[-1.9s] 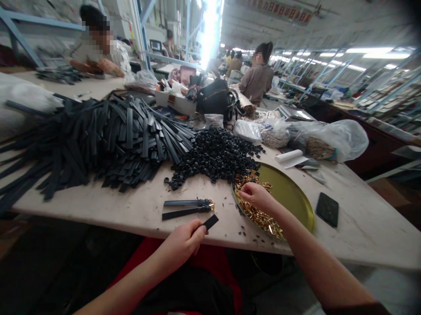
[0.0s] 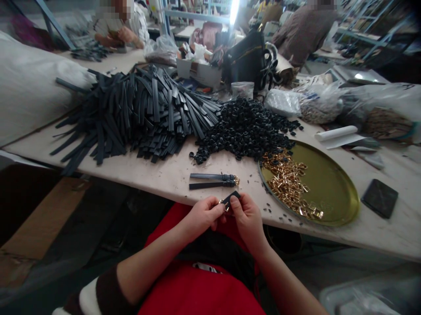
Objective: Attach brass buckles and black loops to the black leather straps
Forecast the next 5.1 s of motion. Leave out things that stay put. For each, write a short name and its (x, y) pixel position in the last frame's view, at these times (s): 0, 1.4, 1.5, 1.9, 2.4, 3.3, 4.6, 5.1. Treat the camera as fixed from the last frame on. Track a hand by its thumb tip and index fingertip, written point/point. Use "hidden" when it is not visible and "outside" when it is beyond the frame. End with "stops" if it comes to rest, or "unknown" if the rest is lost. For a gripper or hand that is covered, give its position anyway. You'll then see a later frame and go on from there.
black leather strap: (228, 200) (217, 171) (214, 170) (222, 176) (218, 191) (215, 186) (208, 228) (211, 211)
brass buckle: (224, 205) hidden hidden hidden hidden hidden (226, 215) (232, 214)
small black loop: hidden (237, 155) (235, 159) (237, 162) (237, 170) (221, 188) (217, 219) (217, 214)
left hand: (229, 206)/(223, 213) (219, 180)/(215, 190) (219, 179)/(215, 190) (222, 182)/(222, 191) (218, 191)/(217, 200) (220, 192)/(224, 197) (219, 225)/(214, 223) (217, 217)/(215, 217)
right hand: (232, 198)/(230, 204) (239, 156)/(236, 157) (237, 159)/(235, 161) (238, 163)/(236, 163) (238, 170)/(238, 171) (224, 185)/(222, 185) (222, 219)/(221, 222) (222, 213)/(220, 215)

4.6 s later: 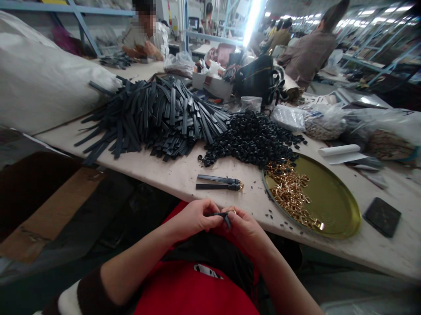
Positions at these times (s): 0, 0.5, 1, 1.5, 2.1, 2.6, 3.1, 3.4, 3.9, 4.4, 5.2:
black leather strap: (218, 214) (220, 209) (222, 205) (225, 191) (213, 183) (214, 181) stops
brass buckle: (232, 211) (236, 213) (234, 211) (237, 196) hidden hidden (237, 175) (237, 175) hidden hidden hidden
small black loop: (223, 214) (222, 211) hidden hidden hidden hidden (232, 170) (232, 170) hidden hidden hidden
black leather strap: hidden hidden hidden hidden hidden hidden (214, 128) (222, 105) (224, 157) (209, 195) (230, 187)
small black loop: hidden hidden hidden hidden hidden hidden hidden (237, 147) (249, 156) (241, 175) (233, 187)
left hand: (224, 219)/(219, 218) (222, 213)/(220, 214) (224, 209)/(223, 209) (232, 198)/(231, 197) (193, 137)/(192, 136) (176, 124)/(175, 124) (194, 128)/(189, 130) (200, 112)/(195, 116) (240, 144)/(234, 149) (232, 180)/(235, 185) (232, 189)/(233, 201)
right hand: (228, 214)/(226, 218) (226, 212)/(224, 213) (225, 208)/(224, 210) (228, 194)/(223, 190) (229, 178)/(227, 174) (233, 176)/(232, 172) (235, 151)/(234, 151) (236, 146)/(238, 151) (252, 153)/(250, 154) (246, 170)/(245, 172) (236, 183)/(235, 185)

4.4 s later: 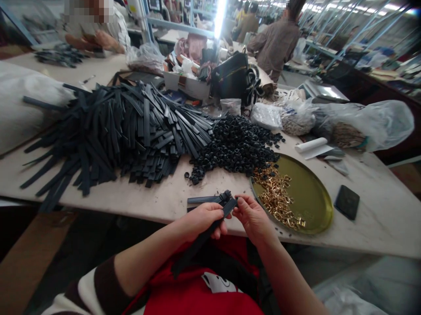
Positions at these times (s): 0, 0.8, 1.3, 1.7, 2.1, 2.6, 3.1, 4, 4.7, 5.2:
black leather strap: (205, 234) (225, 216) (229, 192) (228, 194) (226, 193) (218, 199) (219, 204) (224, 215) (227, 220) (215, 190)
small black loop: (235, 203) (228, 215) hidden hidden hidden hidden hidden hidden hidden hidden
brass buckle: hidden hidden hidden (258, 177) (238, 198) (228, 205) (231, 201) (219, 219) (222, 227) hidden
left hand: (227, 213)/(230, 217) (228, 220)/(230, 229) (227, 196)/(228, 201) (226, 199)/(224, 206) (234, 197)/(230, 201) (228, 206)/(221, 212) (217, 207)/(216, 217) (223, 222)/(218, 228) (226, 228)/(217, 236) (218, 192)/(218, 198)
right hand: (239, 199)/(238, 197) (231, 212)/(230, 210) (262, 179)/(261, 181) (260, 180)/(259, 181) (242, 198)/(238, 199) (225, 210)/(224, 213) (232, 201)/(230, 196) (228, 214)/(225, 220) (222, 220)/(225, 224) (237, 172)/(234, 172)

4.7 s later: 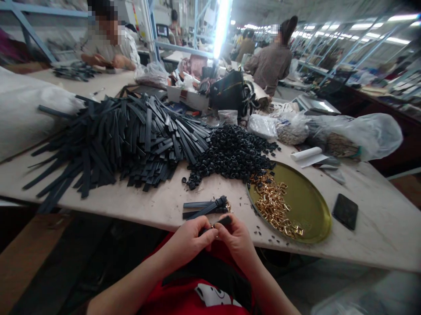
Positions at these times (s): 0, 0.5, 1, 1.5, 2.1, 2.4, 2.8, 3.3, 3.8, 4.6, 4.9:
black leather strap: (220, 223) (210, 192) (212, 188) (214, 222) (208, 218) (214, 215) (213, 219) (215, 229) (213, 231) (199, 209) (201, 220)
brass buckle: (214, 230) hidden hidden hidden (216, 216) (226, 207) (227, 220) (227, 225) (226, 225) hidden hidden
small black loop: hidden (233, 174) (222, 187) (218, 218) (215, 222) (218, 215) hidden hidden hidden hidden hidden
left hand: (218, 230)/(209, 239) (213, 196)/(212, 202) (214, 190)/(214, 197) (214, 226)/(219, 225) (213, 219)/(208, 217) (216, 220)/(215, 219) (215, 225)/(216, 222) (218, 235)/(219, 228) (215, 236)/(211, 245) (204, 193)/(204, 195) (188, 161)/(193, 160)
right hand: (215, 223)/(219, 227) (233, 178)/(230, 178) (225, 184)/(224, 190) (220, 218)/(218, 215) (218, 219)/(212, 220) (220, 211)/(221, 216) (218, 219)/(216, 218) (221, 221)/(219, 224) (218, 222)/(214, 225) (210, 191)/(208, 193) (213, 203)/(211, 199)

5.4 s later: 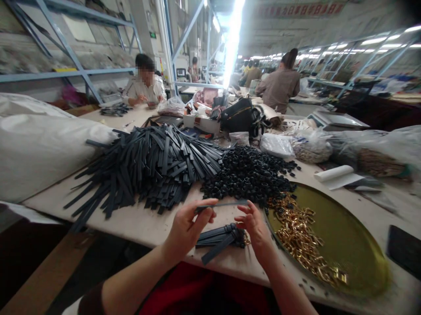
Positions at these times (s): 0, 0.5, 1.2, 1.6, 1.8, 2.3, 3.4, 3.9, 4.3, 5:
black leather strap: (222, 205) (225, 232) (216, 212) (225, 238) (229, 246) (232, 231) (240, 243) (241, 250) (234, 245) (235, 244)
small black loop: hidden hidden (232, 203) (232, 235) (229, 246) hidden hidden hidden hidden hidden
brass buckle: hidden hidden hidden hidden hidden hidden (253, 237) (233, 257) (229, 256) (232, 252)
left hand: (209, 209)/(216, 202) (222, 250)/(227, 252) (218, 217)/(222, 218) (222, 242)/(220, 256) (225, 257)/(230, 265) (230, 236)/(229, 245) (236, 248)/(234, 259) (237, 262)/(236, 273) (231, 252)/(228, 261) (233, 247)/(230, 260)
right hand: (249, 216)/(244, 205) (228, 216)/(228, 222) (232, 203)/(233, 202) (233, 239)/(230, 230) (234, 250)/(232, 237) (254, 238)/(252, 229) (258, 236)/(261, 242) (238, 255)/(236, 256) (233, 248)/(233, 251) (236, 246)/(235, 249)

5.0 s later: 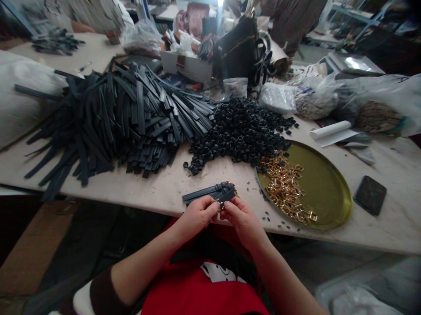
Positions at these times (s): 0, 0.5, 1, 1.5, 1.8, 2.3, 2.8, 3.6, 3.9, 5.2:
black leather strap: (223, 200) (228, 220) (225, 197) (218, 178) (221, 182) (221, 204) (212, 203) (216, 213) (218, 225) (212, 204)
brass buckle: (220, 207) hidden hidden hidden hidden hidden (222, 205) (231, 211) (233, 232) hidden
small black loop: hidden hidden hidden (242, 160) (231, 178) (225, 202) (220, 205) hidden hidden (227, 189)
left hand: (222, 204)/(217, 214) (223, 227)/(217, 238) (224, 202)/(228, 199) (220, 174)/(220, 183) (225, 182)/(224, 190) (220, 214)/(224, 212) (215, 205)/(209, 201) (219, 221)/(226, 207) (221, 239)/(227, 221) (177, 126)/(179, 131)
right hand: (224, 202)/(223, 205) (225, 227)/(228, 227) (243, 183)/(235, 189) (242, 161)/(243, 162) (233, 177)/(234, 181) (228, 207)/(227, 199) (222, 203)/(215, 202) (220, 212)/(219, 212) (220, 229)/(219, 233) (229, 161)/(228, 157)

